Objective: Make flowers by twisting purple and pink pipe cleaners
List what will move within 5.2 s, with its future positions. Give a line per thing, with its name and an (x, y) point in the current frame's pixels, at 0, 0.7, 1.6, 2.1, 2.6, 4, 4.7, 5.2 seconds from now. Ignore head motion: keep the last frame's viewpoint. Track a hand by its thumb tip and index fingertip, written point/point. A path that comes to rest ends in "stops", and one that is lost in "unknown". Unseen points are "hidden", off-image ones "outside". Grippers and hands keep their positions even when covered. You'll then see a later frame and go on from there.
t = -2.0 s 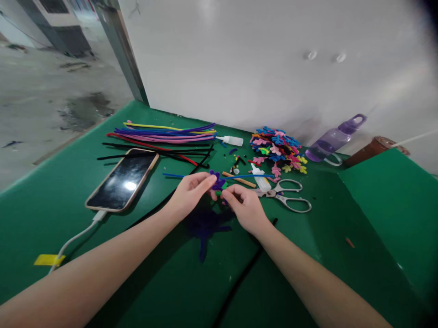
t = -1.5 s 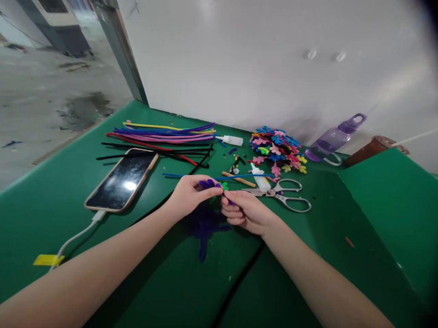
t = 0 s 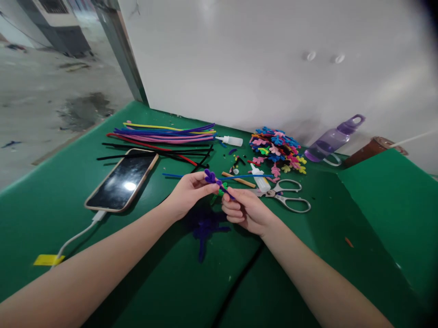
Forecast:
purple pipe cleaner flower: (211, 178) (210, 174) (206, 177) (207, 177) (219, 182) (225, 187) (224, 182) (225, 179)
left hand: (220, 187)/(219, 185) (218, 180)/(213, 185) (219, 185)/(211, 204) (221, 182)/(217, 201) (219, 181)/(218, 184) (223, 189)/(222, 190) (224, 190)/(222, 191) (220, 183)/(220, 186)
right hand: (228, 189)/(228, 202) (222, 194)/(222, 200) (219, 196)/(220, 205) (224, 199)/(224, 205) (222, 196)/(222, 193) (227, 189)/(225, 194) (230, 185)/(226, 191) (227, 188)/(226, 193)

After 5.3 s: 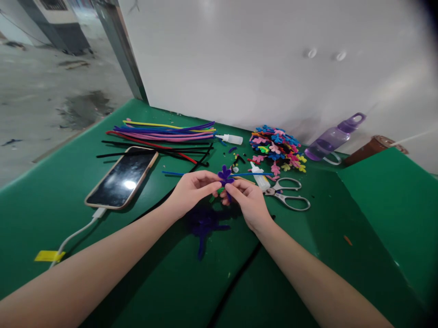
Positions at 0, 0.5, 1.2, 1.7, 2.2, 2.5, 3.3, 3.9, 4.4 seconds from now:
left hand: (221, 185)/(221, 182) (223, 189)/(223, 186) (222, 189)/(221, 189) (222, 188)/(222, 189) (222, 188)/(222, 188) (224, 186)/(224, 187) (223, 187)/(222, 191) (225, 191)/(220, 197) (223, 186)/(223, 185)

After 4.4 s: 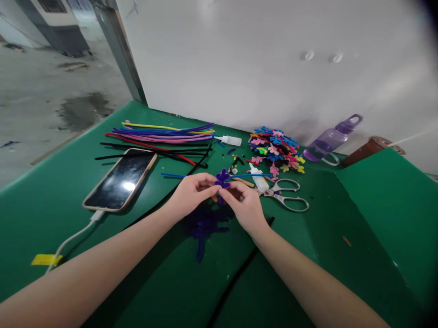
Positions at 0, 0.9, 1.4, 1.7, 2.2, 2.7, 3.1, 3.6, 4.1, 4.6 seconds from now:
purple pipe cleaner flower: (223, 179) (225, 180) (223, 185) (220, 184) (221, 187) (224, 187) (225, 187) (214, 199) (216, 197) (217, 195)
left hand: (221, 188)/(221, 187) (221, 189)/(220, 191) (223, 190)/(223, 186) (221, 188)/(220, 187) (219, 185)/(220, 185) (219, 185)/(219, 184) (219, 184)/(219, 185) (203, 169)/(210, 176) (202, 169)/(208, 178) (203, 170)/(209, 180)
right hand: (222, 191)/(221, 190) (225, 191)/(224, 191) (224, 195)/(227, 197) (222, 192)/(222, 195) (222, 192)/(223, 199) (223, 191)/(222, 192) (224, 190)/(223, 193) (222, 196)/(223, 202) (222, 195)/(218, 202) (219, 197)/(220, 191)

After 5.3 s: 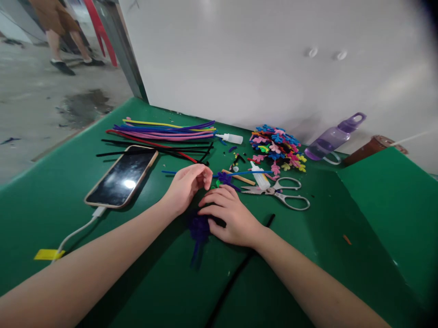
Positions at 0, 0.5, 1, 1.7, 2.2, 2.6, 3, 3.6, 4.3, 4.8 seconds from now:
bunch of purple pipe cleaner flowers: (199, 228) (196, 229) (195, 225) (195, 219) (198, 226) (212, 196) (205, 197) (214, 197) (212, 201) (212, 201)
left hand: (205, 167)/(211, 178) (205, 167)/(210, 177) (204, 166)/(209, 176) (203, 165)/(207, 174) (202, 166)/(207, 174) (201, 165)/(207, 173) (202, 165)/(208, 174) (208, 177)/(212, 170) (189, 151)/(185, 147) (194, 149)/(189, 145)
right hand: (208, 220)/(200, 217) (209, 220)/(199, 221) (210, 217)/(202, 215) (211, 211)/(208, 211) (207, 217)/(207, 217) (226, 194)/(222, 189) (216, 202)/(213, 203) (227, 193)/(216, 193) (224, 197)/(216, 196) (224, 197)/(216, 196)

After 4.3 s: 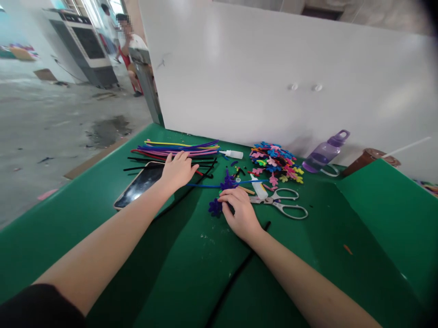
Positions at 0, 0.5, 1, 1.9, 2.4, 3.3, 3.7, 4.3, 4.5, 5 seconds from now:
pink pipe cleaner: hidden hidden hidden hidden hidden (197, 186) (206, 207) (204, 204) (173, 216) (192, 212)
left hand: (197, 166)/(193, 162) (201, 164)/(197, 160) (199, 163)/(195, 158) (191, 160)/(190, 154) (192, 162)/(192, 157) (203, 180)/(208, 177) (212, 205)/(214, 203) (210, 201)/(211, 198) (190, 184)/(188, 176) (199, 188)/(196, 176)
right hand: (225, 203)/(219, 203) (226, 203)/(219, 203) (225, 203)/(218, 203) (225, 203)/(217, 203) (223, 203)/(216, 203) (216, 221)/(213, 220) unknown

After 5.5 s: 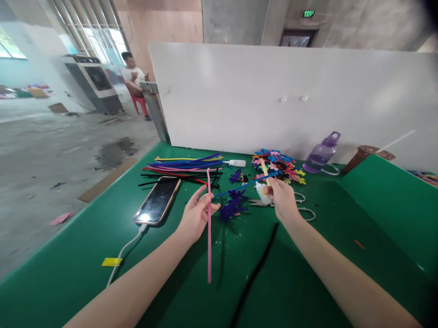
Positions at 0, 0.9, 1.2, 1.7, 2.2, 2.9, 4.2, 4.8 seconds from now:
pink pipe cleaner: (209, 225) (220, 239) (234, 247) (221, 223) (226, 221) (228, 216) (230, 222) (231, 220)
wooden stick: (266, 173) (224, 203) (220, 207) (209, 199) (200, 195) (208, 197) (224, 213) (218, 235)
blue pipe cleaner: (237, 190) (224, 195) stops
left hand: (211, 197)/(207, 186) (227, 208)/(232, 204) (222, 202)/(223, 207) (211, 196)/(214, 201) (204, 192)/(207, 194) (211, 194)/(215, 194) (223, 207)/(234, 213) (226, 221)/(223, 242)
right hand: (270, 178)/(268, 184) (235, 215)/(231, 210) (233, 219)/(231, 211) (226, 227)/(223, 231) (232, 226)/(229, 219) (232, 223)/(228, 215) (233, 227)/(229, 221) (232, 228)/(227, 224)

